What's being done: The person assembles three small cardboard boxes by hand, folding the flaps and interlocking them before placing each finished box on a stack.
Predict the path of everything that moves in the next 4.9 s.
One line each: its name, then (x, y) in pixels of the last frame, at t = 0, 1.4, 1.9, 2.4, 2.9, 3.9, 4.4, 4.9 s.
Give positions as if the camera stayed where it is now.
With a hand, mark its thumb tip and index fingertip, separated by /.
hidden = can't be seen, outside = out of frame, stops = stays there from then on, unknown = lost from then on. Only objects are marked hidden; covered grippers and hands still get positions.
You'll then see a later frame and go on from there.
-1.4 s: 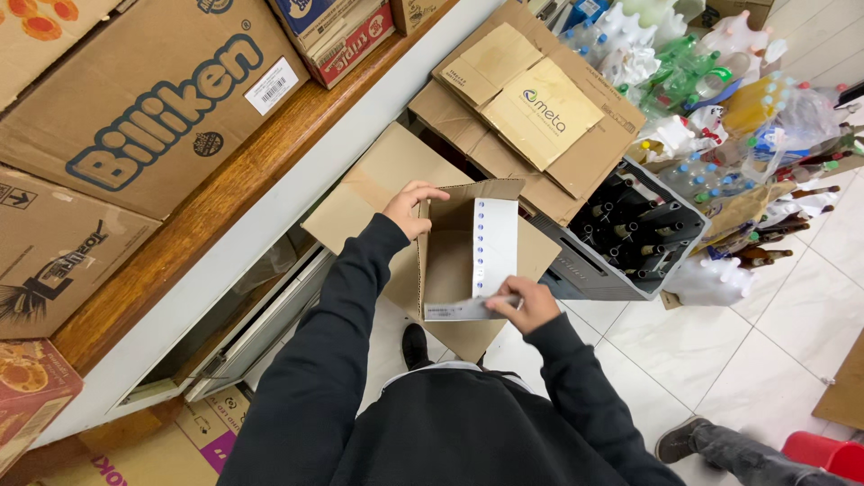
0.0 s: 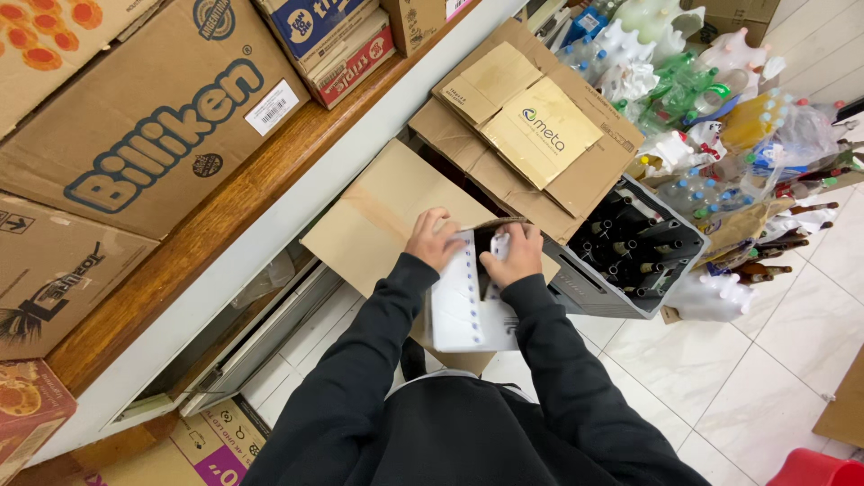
white cardboard box with blue print: (477, 288) (464, 288) (465, 279) (459, 263) (464, 278) (459, 270) (462, 278) (459, 280)
left hand: (470, 251)/(464, 222) (463, 293)/(460, 274) (427, 259)/(420, 249) (400, 265)/(402, 250) (433, 260)/(422, 238) (424, 238)/(437, 211) (428, 239)/(443, 218) (447, 255)/(456, 225)
right hand: (485, 256)/(498, 233) (468, 243)/(490, 231) (509, 250)/(509, 259) (476, 324)/(501, 263) (494, 329)/(512, 286) (473, 330)/(484, 325) (472, 301)/(490, 273) (459, 258)/(489, 236)

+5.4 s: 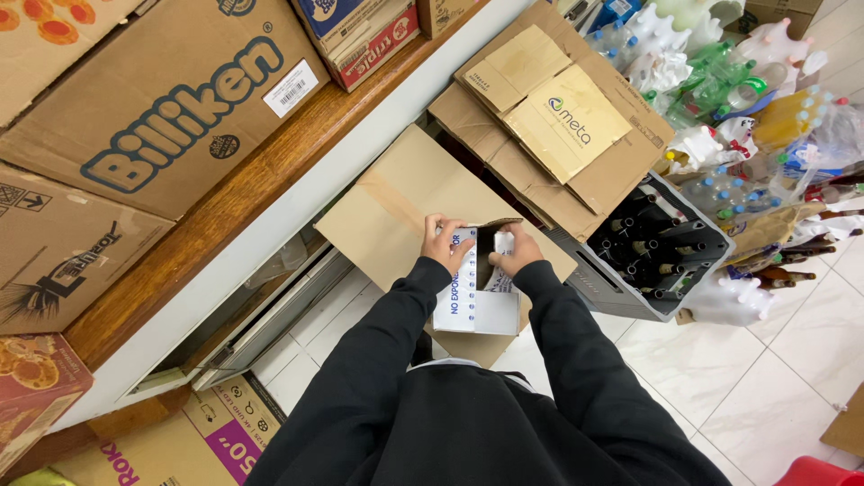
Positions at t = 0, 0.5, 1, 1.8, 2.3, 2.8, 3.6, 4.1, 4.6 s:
white cardboard box with blue print: (477, 278) (476, 278) (471, 282) (449, 275) (373, 334) outside outside outside outside
left hand: (472, 242)/(467, 223) (455, 254)/(461, 249) (448, 276)/(451, 253) (402, 284)/(391, 266) (341, 402)/(309, 377) outside outside outside outside
right hand: (490, 254)/(502, 229) (509, 253)/(513, 232) (477, 253)/(504, 229) (498, 285)/(499, 266) (439, 316)/(410, 282) (312, 479)/(271, 460) outside outside outside

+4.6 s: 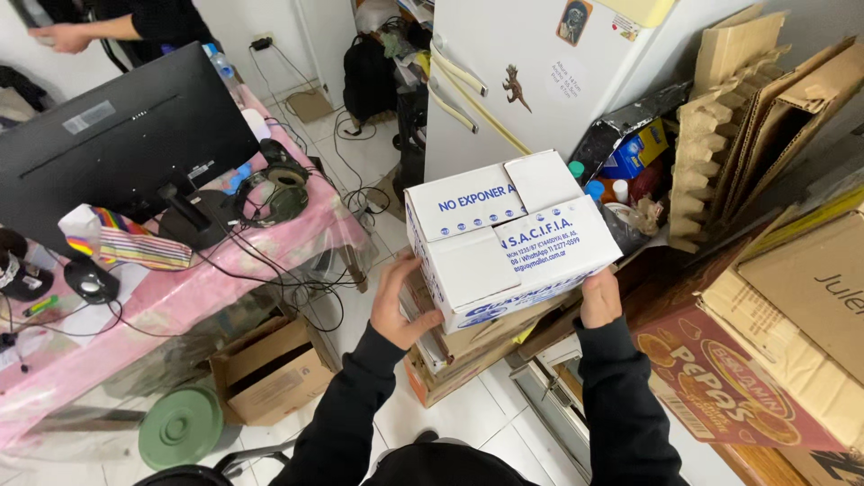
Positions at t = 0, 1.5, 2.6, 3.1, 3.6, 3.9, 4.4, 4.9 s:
left hand: (447, 317)/(418, 255) outside outside outside outside outside outside outside
right hand: (595, 278)/(588, 231) outside outside outside outside outside outside outside

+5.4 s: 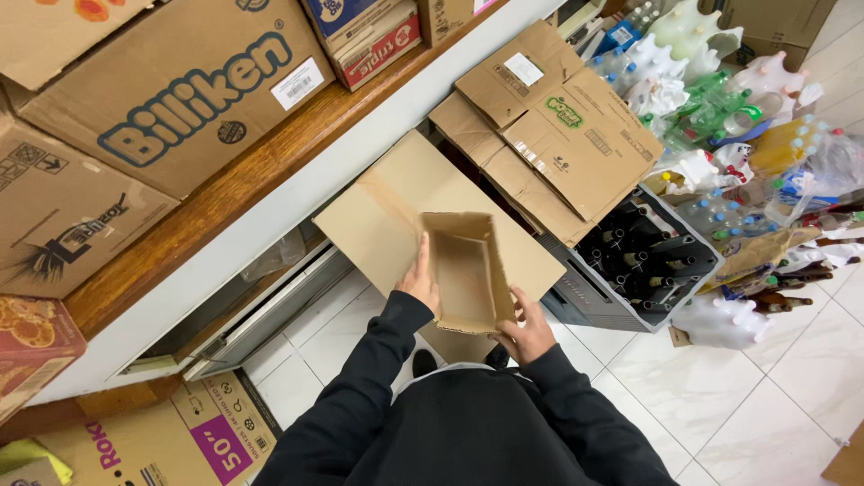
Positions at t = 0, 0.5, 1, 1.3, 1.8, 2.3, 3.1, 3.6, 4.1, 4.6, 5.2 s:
small tan Cometa cardboard box: (466, 271) (468, 273) (473, 281) (476, 281) (477, 281) (479, 286) (476, 288) (466, 279) (455, 252) (462, 284) (451, 277)
left hand: (431, 286)/(424, 234) (437, 266)/(440, 237) (443, 263)/(446, 246) (449, 258)/(453, 229) (477, 268)/(460, 225) (450, 247)/(454, 245) (458, 285)/(475, 256) (450, 328)/(409, 272) (396, 272)/(397, 267) (423, 305)/(408, 275) (415, 262)/(417, 251)
right hand: (488, 329)/(497, 321) (494, 324)/(500, 322) (481, 302)/(493, 298) (463, 279)/(482, 249) (470, 259)/(481, 233) (489, 253)/(500, 238) (483, 252)/(491, 232) (486, 246)/(511, 238) (540, 238)/(510, 246) (501, 292)/(510, 283) (483, 330)/(482, 304)

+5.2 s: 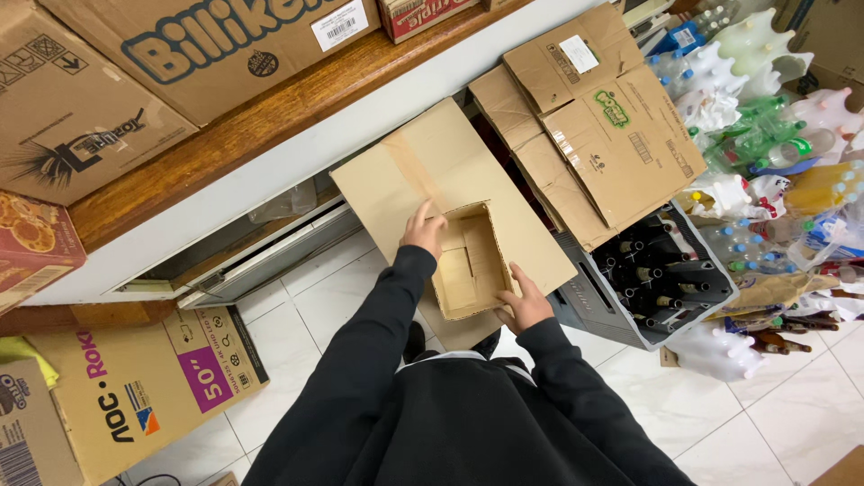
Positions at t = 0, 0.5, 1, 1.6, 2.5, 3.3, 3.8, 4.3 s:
small tan Cometa cardboard box: (467, 259) (465, 254) (463, 258) (467, 258) (477, 258) (469, 257) (466, 243) (435, 46)
left hand: (433, 237)/(436, 226) (437, 226)/(445, 201) (428, 232)/(443, 205) (453, 243)/(458, 216) (455, 235)/(457, 231) (448, 270)/(429, 261) (438, 269)/(419, 231) (426, 154)/(376, 100)
right hand: (487, 318)/(492, 292) (479, 312)/(489, 304) (485, 281)/(490, 272) (465, 240)/(487, 219) (496, 228)/(495, 212) (507, 232)/(503, 244) (486, 252)/(506, 222) (556, 229)/(525, 182)

